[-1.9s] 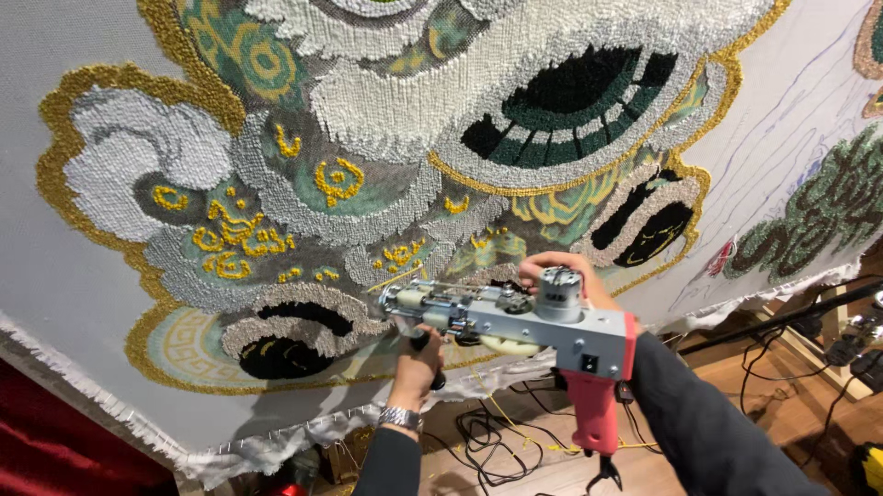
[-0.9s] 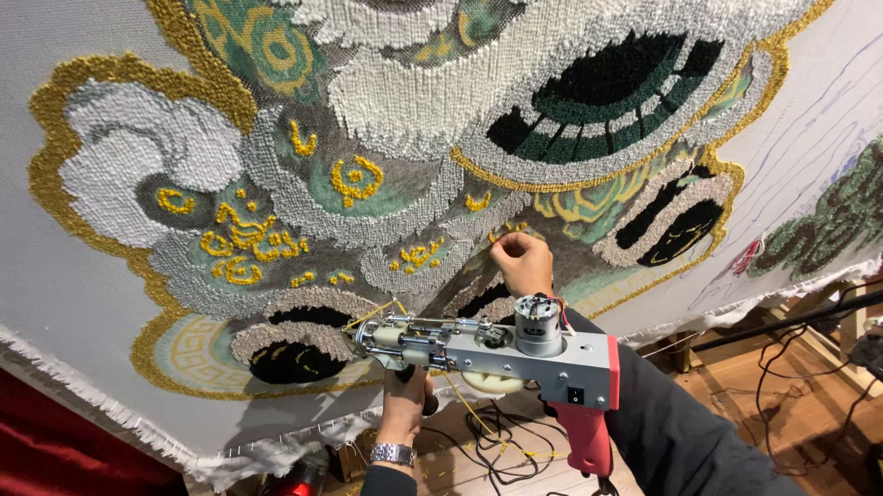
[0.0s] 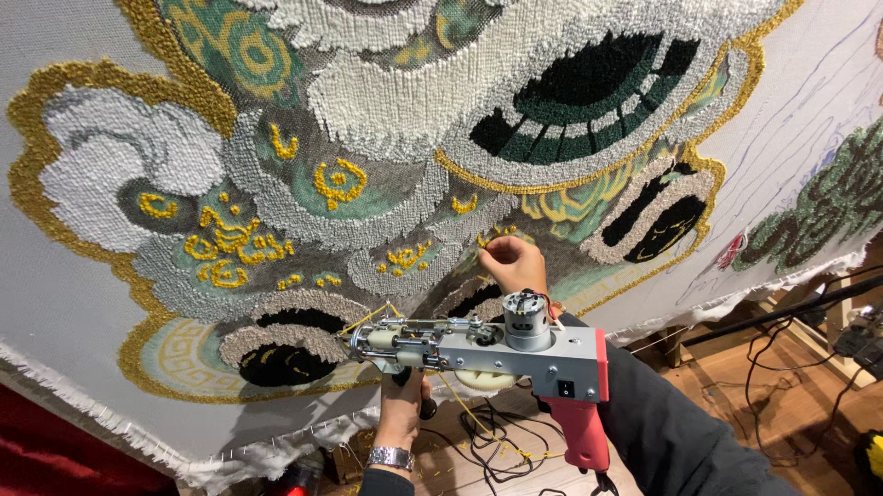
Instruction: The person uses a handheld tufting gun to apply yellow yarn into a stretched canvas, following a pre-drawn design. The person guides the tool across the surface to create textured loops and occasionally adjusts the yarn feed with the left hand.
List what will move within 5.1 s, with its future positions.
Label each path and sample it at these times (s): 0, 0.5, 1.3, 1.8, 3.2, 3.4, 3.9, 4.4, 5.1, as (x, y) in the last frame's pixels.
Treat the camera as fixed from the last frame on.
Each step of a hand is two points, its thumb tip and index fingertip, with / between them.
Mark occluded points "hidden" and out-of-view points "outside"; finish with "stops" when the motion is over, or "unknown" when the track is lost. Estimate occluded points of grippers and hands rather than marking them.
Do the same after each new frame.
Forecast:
silver and pink tufting gun: (510, 355) (514, 364) (513, 368) (532, 352) (546, 324) (550, 325) (571, 363) (595, 453) (553, 473)
ball of yellow yarn: hidden hidden hidden hidden (764, 445) (764, 445) (764, 445) (764, 445) (668, 361)
left hand: (419, 368)/(421, 376) (418, 372)/(420, 376) (420, 376)/(422, 383) (435, 362)/(436, 370) (467, 339)/(469, 345) (468, 340)/(468, 342) (478, 354)/(476, 351) (536, 359)/(540, 357) (485, 387)/(489, 379)
right hand: (484, 253)/(489, 251) (489, 256)/(491, 257) (493, 257)/(496, 257) (499, 318)/(504, 324) unknown

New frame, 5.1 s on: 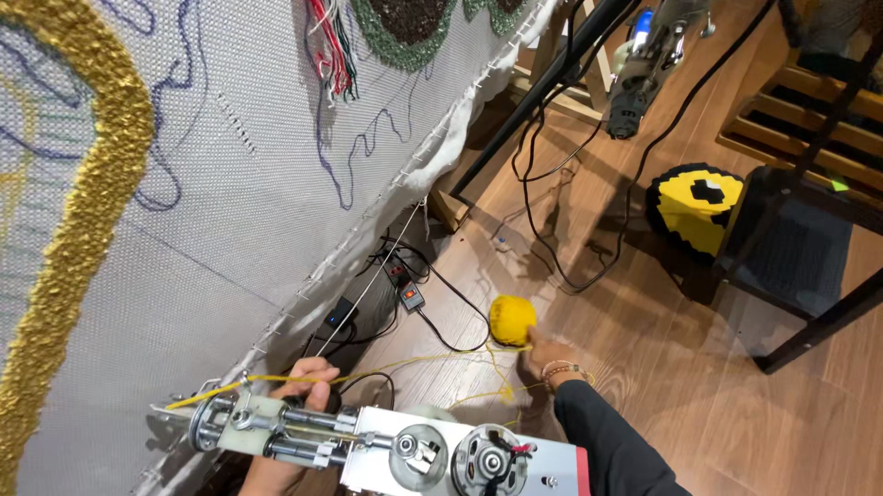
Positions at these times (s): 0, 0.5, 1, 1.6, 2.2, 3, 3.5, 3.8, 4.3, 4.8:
silver and pink tufting gun: (407, 452) (367, 463) (337, 359) (443, 312) (485, 291) (485, 306) (492, 295) (493, 293) (467, 306) (440, 326)
ball of yellow yarn: (512, 320) (523, 334) (610, 401) stops
left hand: (329, 387)/(338, 378) (289, 412)/(296, 399) (266, 413)/(264, 413) (351, 360)/(355, 356) (392, 338)/(393, 351) (395, 320)/(391, 334) (404, 315)/(397, 314) (407, 314)/(394, 333) (385, 328)/(378, 341) (359, 337)/(354, 353)
right hand: (532, 349)/(531, 331) (527, 313)/(538, 317) (439, 271)/(430, 236) (492, 328)/(483, 338) (537, 316)/(527, 335) (537, 339)/(518, 349) (536, 328)/(511, 348) (534, 332)/(526, 333) (506, 347)/(510, 347) (468, 367)/(467, 375)

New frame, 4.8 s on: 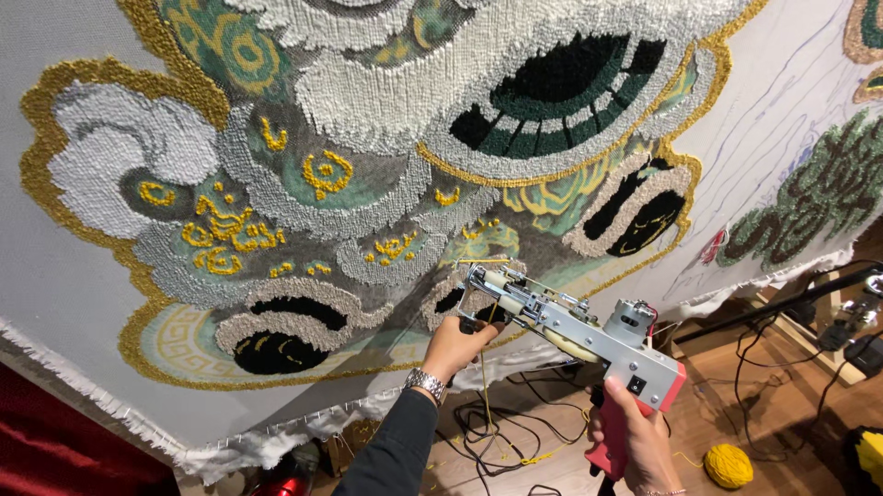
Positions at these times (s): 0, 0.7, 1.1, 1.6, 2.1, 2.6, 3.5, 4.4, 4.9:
silver and pink tufting gun: (582, 335) (570, 320) (574, 313) (578, 314) (574, 312) (567, 309) (531, 299) (536, 303) (524, 297)
left hand: (496, 327)/(486, 341) (490, 315)/(475, 328) (493, 315)/(476, 328) (498, 320)/(479, 331) (494, 319)/(476, 332) (489, 314)/(471, 326) (451, 288)/(432, 299) (448, 285)/(441, 288) (452, 283)/(443, 290)
right hand: (612, 382)/(601, 390) (598, 361)/(586, 369) (604, 355)/(597, 360) (613, 358)/(601, 368) (606, 355)/(600, 362) (597, 351)/(590, 352) (524, 350)/(511, 348) (524, 356)/(521, 362) (530, 359)/(539, 344)

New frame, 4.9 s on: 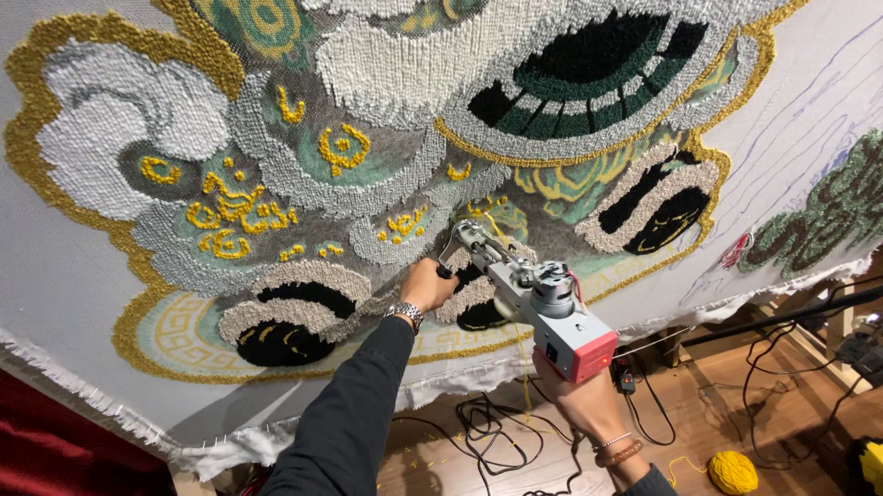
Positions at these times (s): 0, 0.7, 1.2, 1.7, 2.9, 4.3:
silver and pink tufting gun: (531, 296) (524, 302) (575, 295) (613, 313) (636, 324) (607, 332)
left hand: (456, 280)/(446, 287) (459, 278)/(449, 285) (500, 282)/(493, 286) (520, 304)/(524, 306) (454, 241)/(454, 215) (512, 317)/(499, 287)
right hand: (539, 361)/(547, 345) (561, 361)/(569, 345) (593, 364)/(593, 358) (642, 372)/(636, 382) (656, 397)/(627, 381) (633, 409)/(600, 392)

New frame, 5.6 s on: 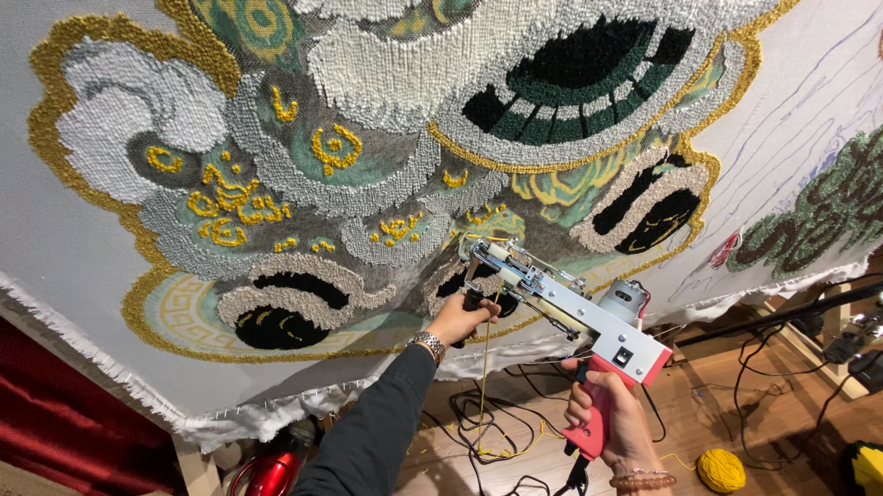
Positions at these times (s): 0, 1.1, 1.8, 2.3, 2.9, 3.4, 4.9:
silver and pink tufting gun: (577, 310) (544, 288) (582, 295) (607, 314) (589, 306) (596, 306) (579, 283)
left hand: (489, 310)/(492, 312) (471, 272)/(471, 270) (512, 290)/(509, 280) (523, 306)/(524, 304) (510, 306)/(510, 314) (513, 306)/(514, 306) (496, 291)/(496, 291)
right hand: (592, 375)/(565, 365) (540, 346)/(533, 345) (605, 366)/(579, 352) (633, 390)/(602, 372) (615, 375)/(583, 363) (621, 374)/(589, 364) (600, 349)/(571, 341)

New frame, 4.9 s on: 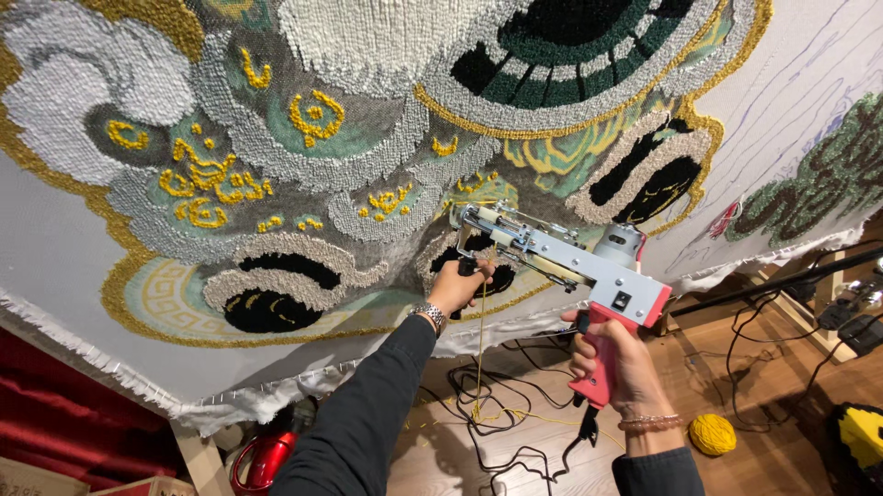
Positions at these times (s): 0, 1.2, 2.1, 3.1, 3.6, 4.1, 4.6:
silver and pink tufting gun: (573, 259) (551, 261) (614, 276) (577, 292) (569, 287) (544, 275) (517, 283)
left hand: (488, 269)/(488, 269) (467, 251)/(462, 250) (521, 271)/(522, 269) (489, 298)/(494, 304) (483, 295)/(486, 304) (474, 277)/(474, 278) (447, 265)/(438, 280)
right hand: (595, 326)/(566, 319) (553, 327)/(538, 322) (641, 349)/(606, 335) (607, 367)/(577, 352) (597, 358)/(565, 345) (562, 344)/(538, 332) (515, 347)/(505, 340)

